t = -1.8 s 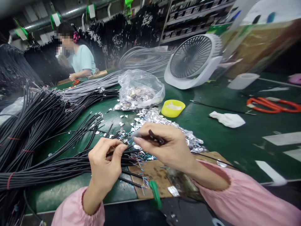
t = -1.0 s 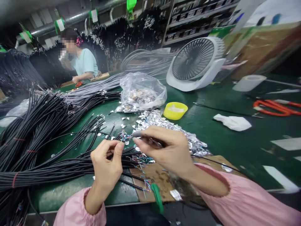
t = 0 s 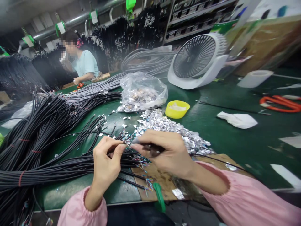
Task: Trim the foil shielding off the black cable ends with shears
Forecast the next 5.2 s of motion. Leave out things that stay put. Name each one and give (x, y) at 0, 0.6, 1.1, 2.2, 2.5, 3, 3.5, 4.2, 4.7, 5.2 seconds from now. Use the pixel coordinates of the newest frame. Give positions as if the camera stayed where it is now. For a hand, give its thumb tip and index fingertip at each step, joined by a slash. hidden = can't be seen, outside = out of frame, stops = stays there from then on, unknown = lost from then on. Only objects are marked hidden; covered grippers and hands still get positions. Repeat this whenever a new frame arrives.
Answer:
small black shears: (153, 149) (149, 139) (146, 147) (147, 146) (147, 146) (149, 145) (151, 144) (149, 145) (149, 144) (145, 139)
left hand: (122, 143)/(125, 145) (129, 147)/(128, 152) (127, 147)/(133, 147) (119, 146)/(121, 140) (120, 145)/(124, 141) (120, 146)/(124, 150) (118, 144)/(120, 146) (120, 145)/(121, 146) (120, 144)/(123, 148) (124, 145)/(125, 149)
right hand: (134, 142)/(135, 146) (128, 140)/(135, 146) (134, 143)/(130, 147) (128, 141)/(120, 144) (129, 140)/(121, 143) (132, 139)/(125, 142) (133, 139)/(127, 140) (130, 140)/(125, 144) (130, 137)/(125, 144) (127, 137)/(130, 138)

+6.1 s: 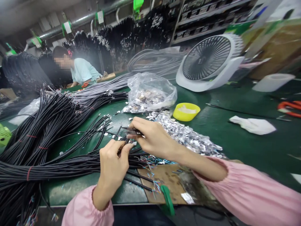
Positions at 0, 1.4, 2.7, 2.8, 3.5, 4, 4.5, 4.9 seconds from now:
small black shears: (135, 132) (153, 138) (156, 133) (156, 130) (155, 139) (156, 139) (158, 135) (153, 134)
left hand: (126, 144)/(130, 148) (126, 145)/(131, 160) (130, 145)/(133, 152) (130, 145)/(133, 152) (131, 147)/(134, 150) (128, 145)/(131, 149) (129, 147)/(133, 156) (129, 145)/(132, 155)
right hand: (133, 132)/(135, 135) (138, 135)/(137, 141) (138, 135)/(149, 145) (138, 132)/(149, 144) (137, 136)/(141, 144) (138, 139)/(138, 140) (149, 131)/(141, 133) (135, 135)/(143, 144)

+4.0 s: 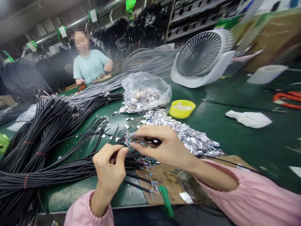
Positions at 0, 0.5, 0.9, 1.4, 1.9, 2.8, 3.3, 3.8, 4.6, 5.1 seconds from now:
small black shears: (149, 141) (151, 136) (146, 135) (140, 165) (147, 140) (150, 138) (148, 140) (156, 123) (145, 131) (129, 138)
left hand: (124, 147)/(127, 151) (124, 149)/(129, 158) (124, 147)/(128, 157) (124, 147)/(126, 150) (121, 147)/(122, 151) (122, 145)/(123, 155) (125, 146)/(124, 153) (106, 136)/(107, 139) (113, 132)/(116, 130) (106, 139)/(110, 137)
right hand: (132, 141)/(132, 142) (143, 132)/(134, 135) (129, 137)/(137, 146) (142, 148)/(133, 152) (131, 142)/(141, 151) (131, 144)/(125, 135) (130, 143)/(123, 134) (139, 123)/(131, 120) (130, 130)/(131, 137) (115, 136)/(116, 143)

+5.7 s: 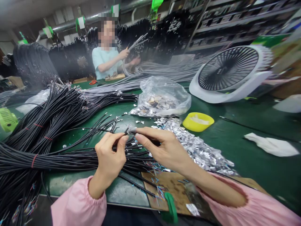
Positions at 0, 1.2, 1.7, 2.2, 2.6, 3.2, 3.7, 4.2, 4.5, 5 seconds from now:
small black shears: (153, 141) (156, 139) (160, 146) (161, 122) (158, 144) (158, 146) (152, 131) (160, 139) (159, 146) (159, 146)
black cable with foil end: (117, 142) (121, 146) (123, 147) (117, 146) (120, 146) (121, 147) (120, 148) (118, 146) (117, 148) (118, 150)
left hand: (124, 136)/(126, 136) (131, 140)/(133, 141) (132, 143)/(136, 149) (128, 139)/(130, 153) (132, 143)/(134, 147) (132, 142)/(131, 148) (133, 144)/(130, 150) (125, 141)/(129, 139) (125, 143)/(130, 141) (126, 144)/(131, 140)
right hand: (135, 133)/(128, 135) (139, 137)/(141, 148) (145, 140)/(138, 142) (144, 123)/(147, 127) (141, 137)/(139, 142) (144, 139)/(139, 142) (136, 136)/(143, 144) (142, 136)/(138, 131) (140, 139)/(132, 144) (138, 139)/(132, 147)

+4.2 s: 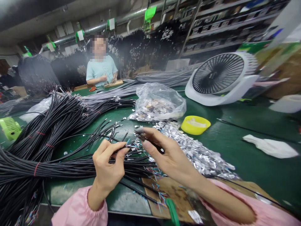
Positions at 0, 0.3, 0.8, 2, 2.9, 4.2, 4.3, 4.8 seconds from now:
small black shears: (154, 144) (154, 151) (154, 151) (148, 141) (155, 143) (159, 152) (161, 153) (150, 143)
black cable with foil end: (117, 152) (116, 154) (117, 156) (120, 155) (118, 152) (118, 152) (117, 153) (118, 158)
left hand: (123, 147)/(126, 144) (123, 148)/(128, 146) (124, 149)/(128, 146) (132, 152)/(134, 153) (127, 147)/(130, 152) (130, 148)/(130, 151) (130, 148)/(130, 152) (133, 154)/(130, 160)
right hand: (138, 142)/(134, 137) (136, 144)/(129, 150) (134, 145)/(129, 153) (132, 146)/(137, 151) (139, 139)/(146, 148) (140, 146)/(139, 151) (141, 146)/(139, 151) (133, 148)/(138, 156)

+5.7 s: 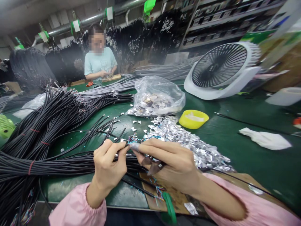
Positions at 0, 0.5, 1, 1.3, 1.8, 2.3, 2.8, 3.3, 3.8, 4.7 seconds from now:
small black shears: (153, 165) (153, 158) (153, 150) (153, 151) (153, 151) (152, 150) (155, 146) (143, 136) (151, 135) (155, 144)
black cable with foil end: (118, 153) (120, 154) (113, 155) (113, 155) (115, 155) (113, 150) (110, 151) (118, 152) stops
left hand: (124, 146)/(128, 148) (122, 148)/(131, 142) (116, 144)/(123, 141) (118, 144)/(124, 141) (118, 145)/(124, 143) (121, 145)/(122, 146) (123, 143)/(126, 152) (129, 146)/(131, 148) (126, 145)/(128, 148) (126, 148)/(128, 151)
right hand: (141, 151)/(134, 154) (136, 148)/(135, 156) (134, 144)/(128, 143) (134, 144)/(127, 147) (134, 144)/(127, 148) (134, 142)/(128, 143) (135, 140)/(133, 141) (130, 142)/(135, 150) (134, 135)/(143, 141) (138, 140)/(136, 145)

